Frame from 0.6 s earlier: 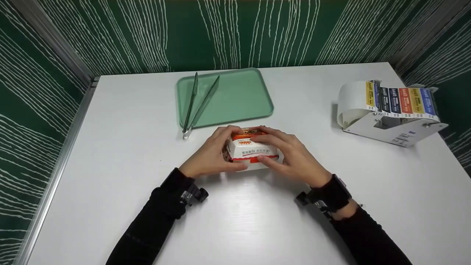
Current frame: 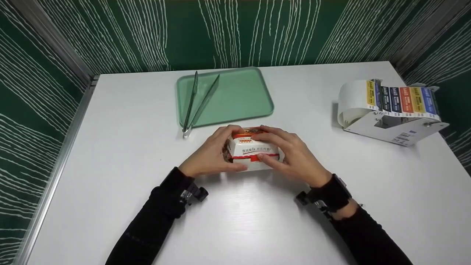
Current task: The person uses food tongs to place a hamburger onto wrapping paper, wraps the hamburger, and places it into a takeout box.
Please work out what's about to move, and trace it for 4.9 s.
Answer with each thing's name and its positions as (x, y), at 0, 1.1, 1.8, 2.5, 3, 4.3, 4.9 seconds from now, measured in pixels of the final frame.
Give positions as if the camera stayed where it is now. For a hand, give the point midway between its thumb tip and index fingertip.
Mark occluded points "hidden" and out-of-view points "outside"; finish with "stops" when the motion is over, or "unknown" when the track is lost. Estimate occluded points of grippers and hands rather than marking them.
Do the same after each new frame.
left hand: (255, 149) (257, 145) (255, 142) (253, 140) (252, 138) (254, 140) (255, 142)

